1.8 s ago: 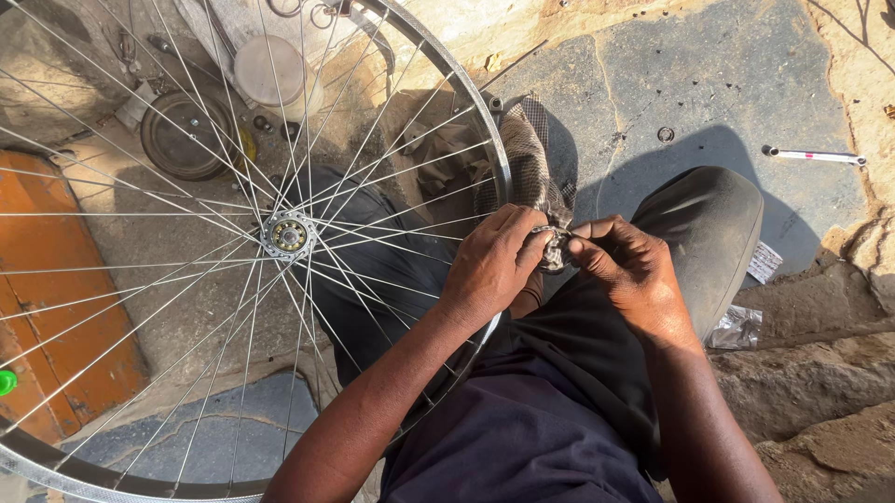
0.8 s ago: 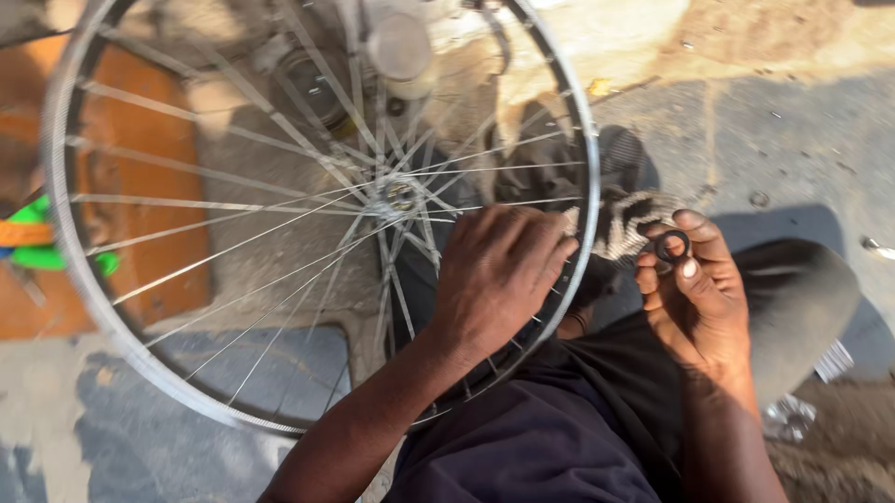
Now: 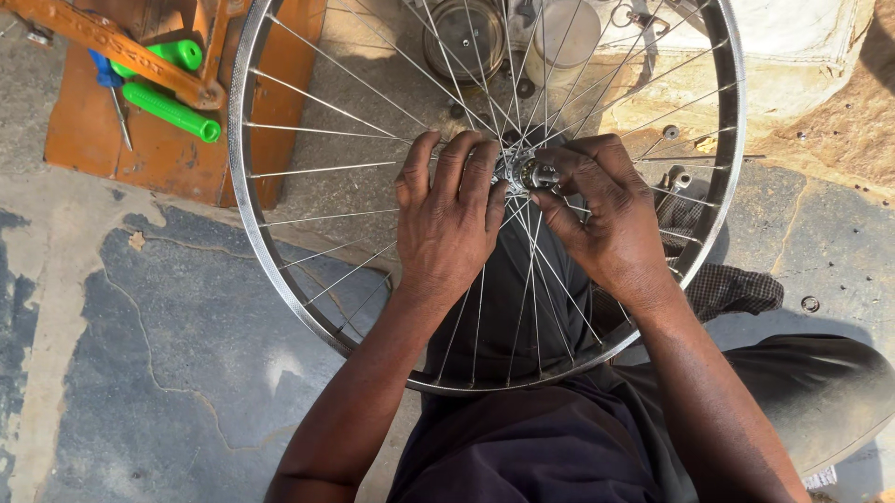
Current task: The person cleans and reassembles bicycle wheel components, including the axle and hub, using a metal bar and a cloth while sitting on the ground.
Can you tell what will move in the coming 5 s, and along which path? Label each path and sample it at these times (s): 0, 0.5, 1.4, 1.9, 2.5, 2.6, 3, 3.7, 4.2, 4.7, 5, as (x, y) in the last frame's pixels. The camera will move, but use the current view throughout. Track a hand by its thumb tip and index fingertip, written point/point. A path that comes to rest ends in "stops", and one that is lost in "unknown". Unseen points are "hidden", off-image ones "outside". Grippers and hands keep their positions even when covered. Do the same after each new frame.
spoked bicycle wheel: (496, 161) (501, 158) (499, 158) (500, 161) (497, 160) (501, 164) (502, 165) (505, 150) (485, 187) (488, 192) (494, 179)
left hand: (509, 192)/(493, 143) (516, 192)/(496, 145) (521, 195)/(518, 152) (531, 202)/(530, 156) (534, 198)/(531, 156) (531, 199)/(528, 157) (525, 200)/(524, 162) (528, 198)/(528, 160) (503, 228)/(489, 199) (504, 235)/(492, 207) (508, 226)/(496, 196)
right hand: (528, 205)/(540, 154) (522, 201)/(533, 155) (521, 197)/(527, 154) (539, 193)/(554, 161) (548, 187)/(553, 170) (549, 191)/(554, 175) (601, 171)/(606, 148) outside outside outside outside

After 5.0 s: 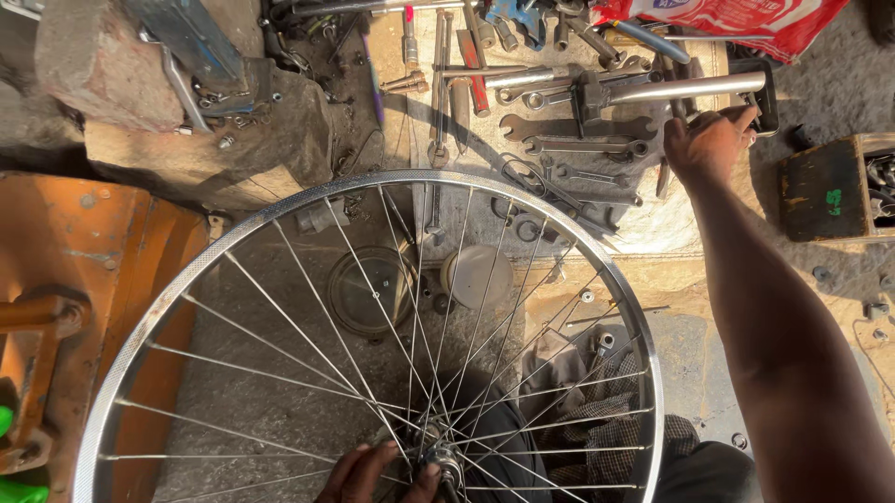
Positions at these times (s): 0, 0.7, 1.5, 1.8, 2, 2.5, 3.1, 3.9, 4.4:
spoked bicycle wheel: (406, 426) (405, 494) outside outside outside outside outside outside outside
long dark metal bar: (682, 98) outside outside outside outside outside outside outside outside
left hand: (432, 485)/(412, 453) outside/(425, 490) outside outside outside outside outside outside outside
right hand: (675, 130)/(685, 142) (682, 480)/(651, 459) outside outside outside outside outside outside outside

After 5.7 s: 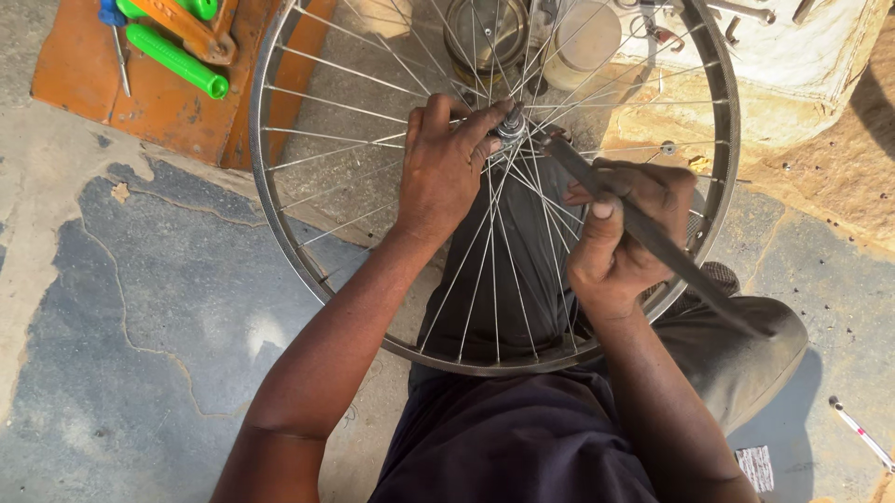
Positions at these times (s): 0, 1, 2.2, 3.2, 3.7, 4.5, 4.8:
spoked bicycle wheel: (501, 133) (499, 132) (488, 134) (483, 129) (482, 126) (485, 132) (496, 135)
long dark metal bar: (650, 235) (639, 214) (616, 158) (628, 140) (628, 138) (599, 150) (718, 189)
left hand: (499, 156)/(507, 111) (497, 158)/(504, 108) (498, 162)/(497, 106) (538, 157)/(495, 101) (537, 158)/(493, 105) (526, 172)/(498, 114) (522, 147)/(497, 105)
right hand: (582, 186)/(588, 174) (581, 181)/(587, 173) (566, 139)/(575, 139) (569, 125)/(573, 124) (553, 122)/(562, 136) (547, 146)/(559, 147) (636, 147)/(632, 149)

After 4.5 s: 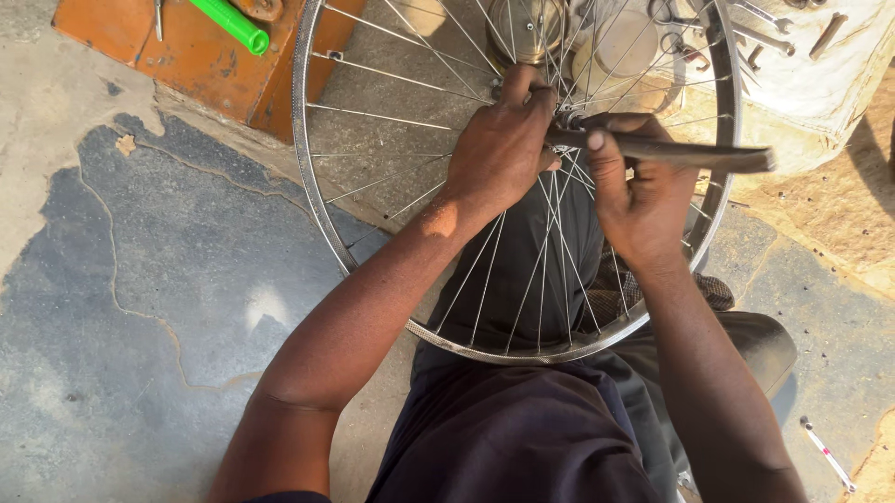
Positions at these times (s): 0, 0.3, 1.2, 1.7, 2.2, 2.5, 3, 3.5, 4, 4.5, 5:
spoked bicycle wheel: (529, 123) (539, 127) (545, 125) (549, 129) (554, 129) (556, 129) (553, 130) (558, 124) (548, 139) (597, 159) (611, 164)
long dark metal bar: (657, 151) (771, 203) (681, 140) (768, 170) (770, 162) (746, 175) (665, 170) (663, 199) (594, 278) (847, 276) (805, 244)
left hand: (563, 169)/(545, 106) (564, 143)/(545, 97) (554, 131)/(553, 109) (554, 130)/(556, 110) (559, 144)/(563, 112) (564, 151)/(562, 108) (560, 154)/(560, 111) (561, 156)/(560, 106) (547, 166)/(513, 89) (572, 207)/(589, 139) (580, 206)/(594, 143)
right hand: (606, 140)/(615, 144) (694, 153)/(686, 155) (639, 120)/(639, 143) (695, 127)/(685, 134) (700, 120)/(679, 133) (685, 134)/(667, 145) (641, 138)/(632, 147) (646, 177)/(654, 163) (571, 258)/(587, 237) (770, 241)/(752, 212) (737, 196)/(720, 182)

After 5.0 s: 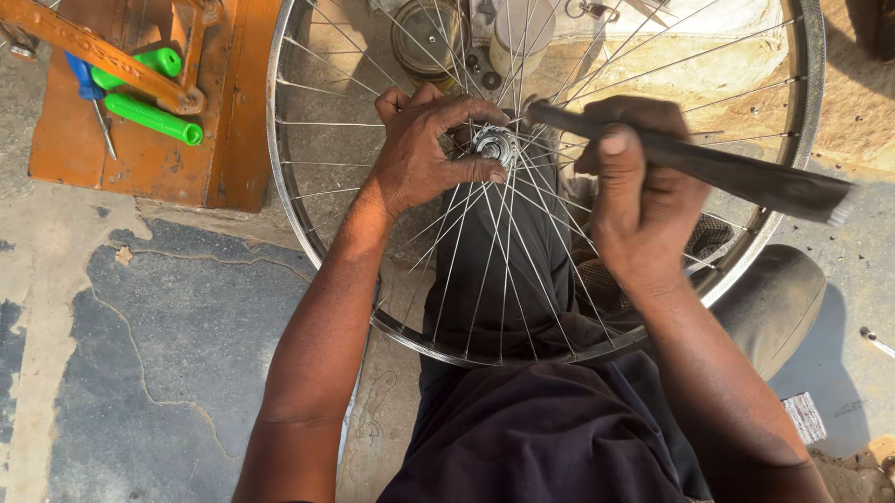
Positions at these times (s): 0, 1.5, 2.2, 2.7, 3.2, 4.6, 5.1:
long dark metal bar: (688, 158) (684, 215) (630, 204) (698, 258) (606, 221) (646, 252) (714, 329)
left hand: (505, 188)/(500, 125) (504, 187)/(503, 125) (501, 194)/(507, 121) (517, 188)/(512, 115) (519, 184)/(510, 107) (512, 168)/(540, 120) (516, 171)/(540, 125)
right hand: (610, 136)/(600, 127) (609, 177)/(604, 163) (567, 170)/(562, 164) (600, 195)/(600, 177) (573, 186)/(577, 172) (607, 224)/(601, 210) (656, 272)/(651, 261)

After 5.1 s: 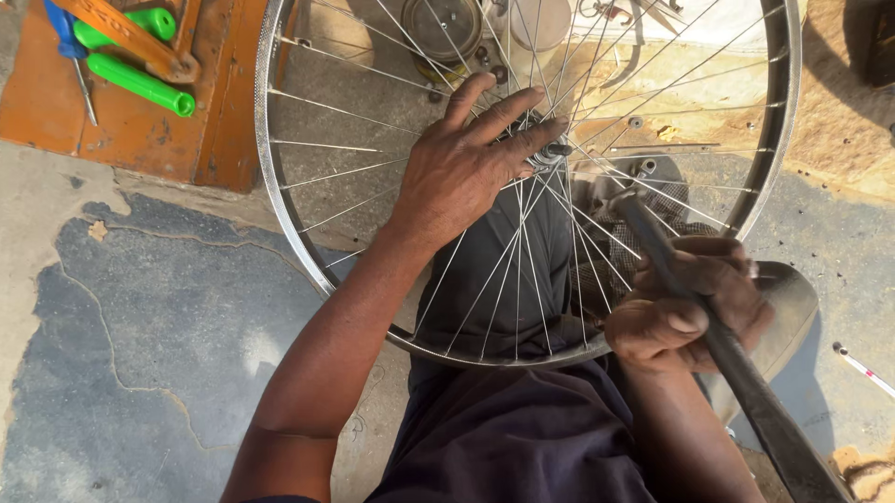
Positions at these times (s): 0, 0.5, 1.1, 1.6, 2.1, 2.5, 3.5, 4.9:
long dark metal bar: (727, 349) (637, 245) (719, 348) (651, 328) (693, 246) (710, 209) (643, 180) (839, 189)
left hand: (528, 174)/(558, 129) (531, 175)/(550, 117) (489, 168)/(534, 121) (505, 167)/(527, 119) (513, 166)/(522, 118) (514, 152)/(514, 108) (525, 157)/(514, 114) (526, 172)/(515, 126)
right hand: (673, 290)/(665, 277) (602, 212)/(601, 200) (656, 284)/(640, 265) (624, 242)/(620, 214) (626, 208)/(625, 195) (626, 179)/(616, 178) (593, 153)/(600, 174) (831, 198)/(788, 197)

